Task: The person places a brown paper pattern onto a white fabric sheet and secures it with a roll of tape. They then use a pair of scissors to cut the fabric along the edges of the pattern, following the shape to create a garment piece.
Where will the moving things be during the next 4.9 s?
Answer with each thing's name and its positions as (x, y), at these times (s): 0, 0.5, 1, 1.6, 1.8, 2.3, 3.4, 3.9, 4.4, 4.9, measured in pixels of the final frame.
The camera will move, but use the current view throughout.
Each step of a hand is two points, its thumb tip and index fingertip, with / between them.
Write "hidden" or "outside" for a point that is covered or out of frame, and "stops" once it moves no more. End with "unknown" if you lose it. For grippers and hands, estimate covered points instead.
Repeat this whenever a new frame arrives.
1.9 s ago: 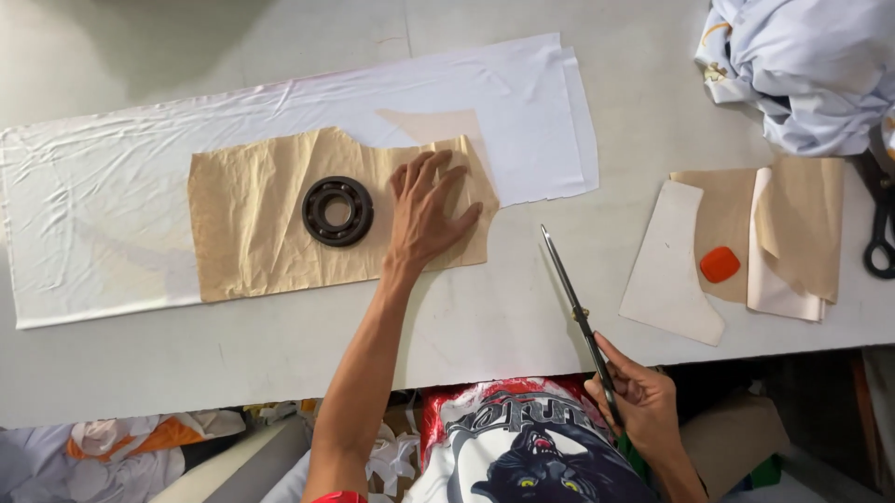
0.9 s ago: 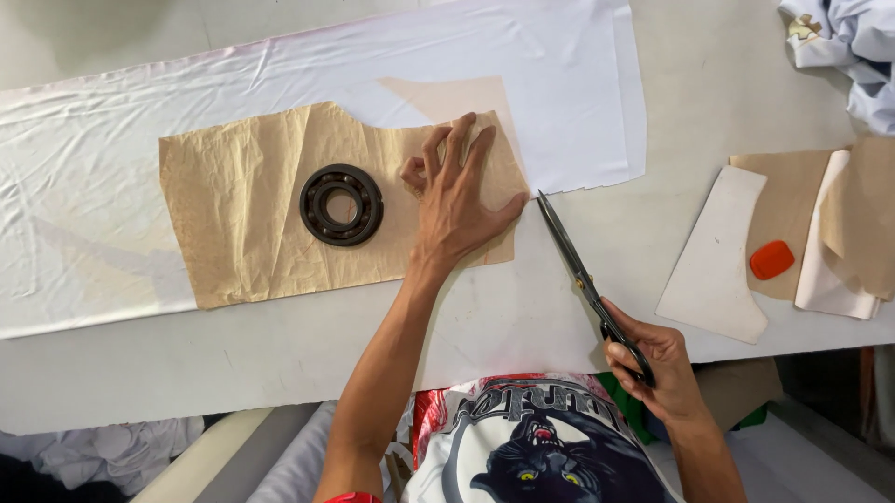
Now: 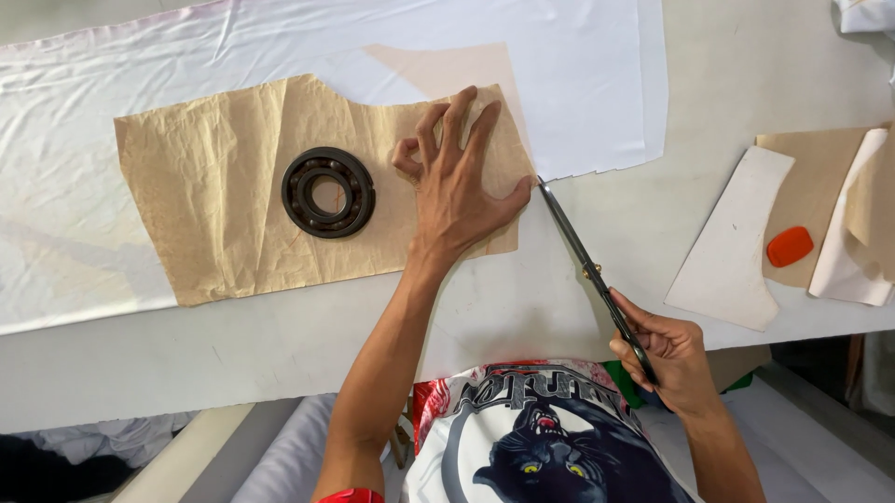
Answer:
black tailor's scissors: (593, 274) (591, 269) (592, 266) (594, 263) (591, 257) (587, 251) (582, 243) (584, 242) (579, 237) (574, 234)
right hand: (612, 345)/(615, 291) (600, 346)/(609, 292) (596, 341)/(610, 287) (602, 339)/(613, 281) (599, 333)/(612, 276) (594, 327)/(604, 270) (589, 318)/(600, 265) (595, 318)/(605, 262) (584, 313)/(596, 253) (578, 310)/(590, 254)

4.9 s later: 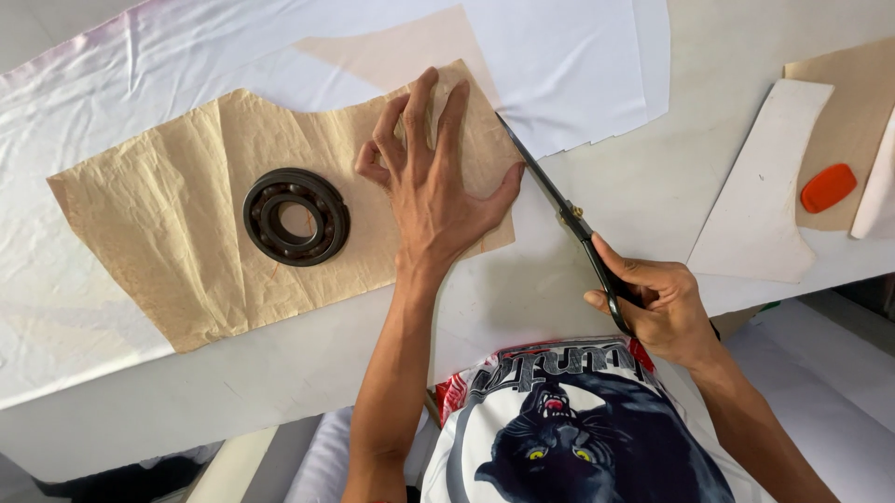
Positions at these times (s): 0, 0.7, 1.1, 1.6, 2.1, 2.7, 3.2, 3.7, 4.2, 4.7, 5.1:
black tailor's scissors: (573, 218) (564, 209) (558, 201) (555, 193) (553, 184) (547, 174) (541, 166) (532, 158) (528, 151) (525, 137) (534, 129)
right hand: (588, 300)/(594, 238) (580, 292)/(584, 229) (573, 282)/(578, 219) (570, 276)/(573, 212) (567, 270)/(572, 203) (563, 260)/(565, 191) (554, 253)/(559, 184) (548, 243)/(552, 177) (544, 234)/(548, 166) (541, 222)/(545, 155) (567, 217)/(563, 151)

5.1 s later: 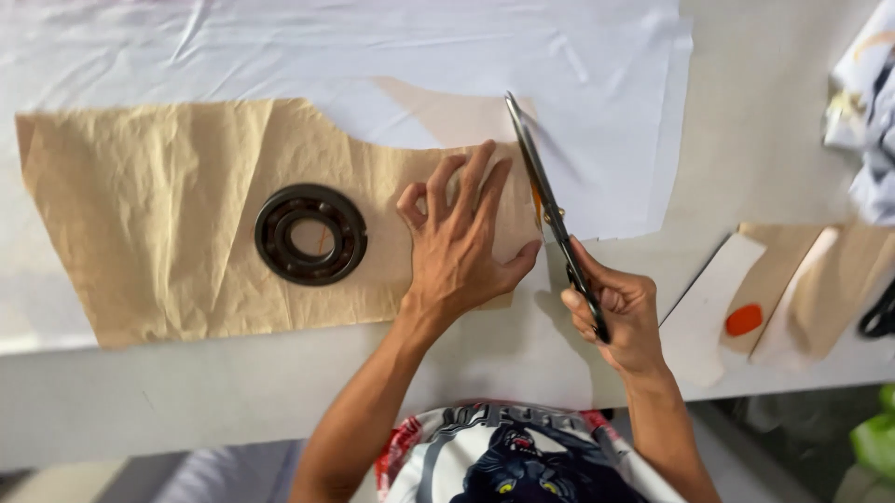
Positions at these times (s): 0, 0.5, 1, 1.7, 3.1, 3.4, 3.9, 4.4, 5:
black tailor's scissors: (554, 217) (637, 224) (664, 190) (666, 135) (652, 125) (651, 124) (633, 126) (620, 129) (603, 136)
left hand: (531, 241)/(503, 166) (538, 226)/(497, 175) (493, 210)/(460, 180) (494, 200)/(464, 171) (496, 198)/(465, 169) (497, 199)/(463, 169) (495, 200)/(455, 174) stops
right hand: (565, 300)/(573, 242) (684, 301)/(671, 242) (753, 247)/(701, 194) (760, 167)/(703, 128) (745, 164)/(685, 111) (741, 163)/(684, 112) (721, 170)/(668, 118) (707, 172)/(654, 120) (684, 181)/(634, 128)

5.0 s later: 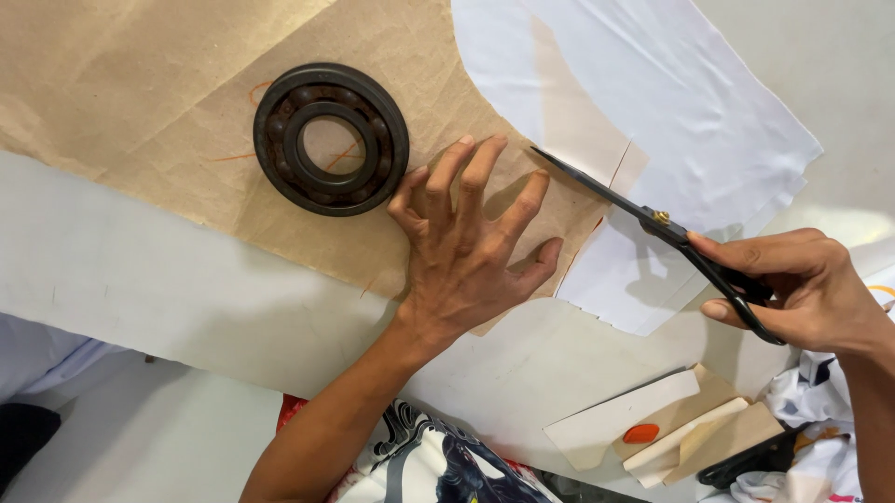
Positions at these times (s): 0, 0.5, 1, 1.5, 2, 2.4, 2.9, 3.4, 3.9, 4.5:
black tailor's scissors: (663, 226) (644, 224) (630, 219) (626, 221) (622, 227) (603, 232) (595, 221) (583, 231) (569, 232) (541, 232)
left hand: (550, 231)/(537, 184) (550, 231)/(535, 186) (549, 229)/(536, 181) (551, 240)/(533, 180) (439, 114)/(431, 40) (443, 113)/(433, 33) (446, 115)/(427, 35) (444, 103)/(426, 34) (447, 98)/(423, 32) (453, 99)/(425, 7)
right hand: (705, 312)/(697, 239) (681, 312)/(676, 238) (663, 311)/(660, 236) (668, 314)/(661, 238) (665, 327)/(654, 239) (638, 327)/(633, 248) (620, 315)/(624, 231) (600, 326)/(608, 241) (582, 324)/(595, 244) (544, 325)/(567, 249)

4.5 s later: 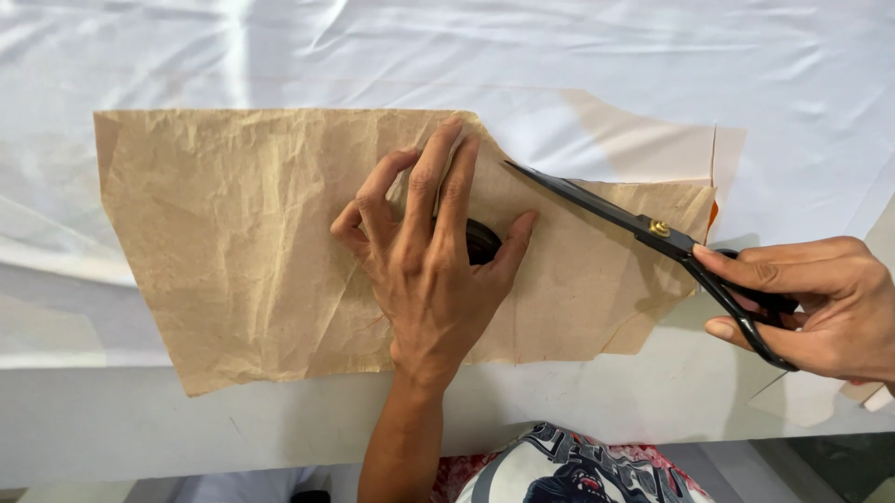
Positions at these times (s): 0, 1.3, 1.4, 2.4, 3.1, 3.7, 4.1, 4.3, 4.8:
black tailor's scissors: (660, 236) (609, 259) (610, 257) (579, 256) (566, 253) (556, 242) (544, 225) (537, 210) (523, 184)
left hand: (531, 196)/(475, 145) (528, 210)/(478, 131) (531, 213)/(476, 131) (519, 234)/(469, 135) (514, 249)/(466, 138) (510, 246)/(469, 138) stops
right hand: (709, 326)/(699, 244) (630, 352)/(641, 272) (635, 347)/(638, 267) (584, 351)/(610, 274) (562, 349)/(591, 278) (546, 347)/(581, 268) (537, 328)/(567, 251) (529, 317)/(561, 237) (510, 300)/(544, 218)

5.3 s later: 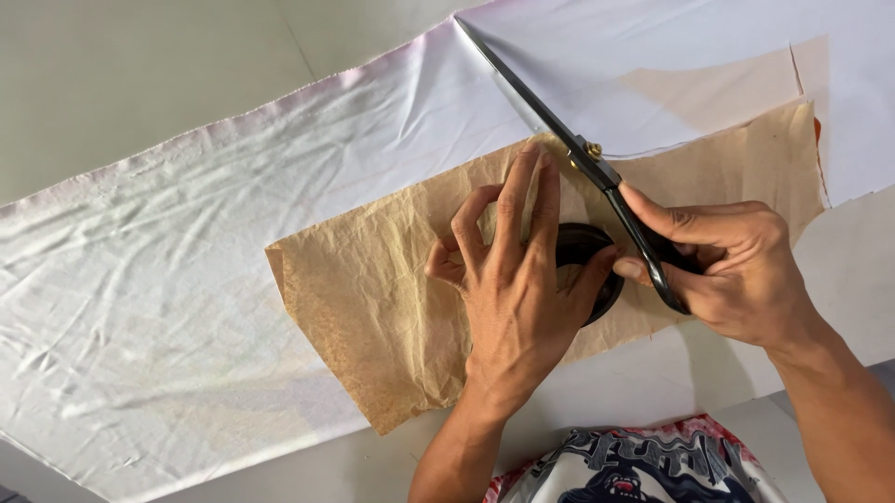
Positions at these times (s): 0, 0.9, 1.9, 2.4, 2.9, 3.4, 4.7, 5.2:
black tailor's scissors: (589, 161) (595, 147) (732, 11) (727, 12) (723, 15) (717, 15) outside hidden
white fabric sheet: (454, 129) (454, 129) (198, 296) (225, 277) (210, 281) (173, 279) (205, 357) (215, 347)
white fabric offcut: hidden hidden outside (821, 5) (814, 6) outside outside hidden
left hand: (608, 242)/(551, 168) (620, 242)/(551, 162) (435, 52)/(437, 35) (431, 64)/(437, 58) (422, 106)/(426, 116) (419, 180)/(439, 192) (406, 85)/(402, 57) (217, 438)/(196, 442)
right hand: (616, 270)/(622, 190) (632, 258)/(624, 179) (733, 94)/(750, 30) (726, 93)/(747, 34) (723, 103)/(747, 35) (728, 116)/(740, 39) (744, 82)/outside unknown

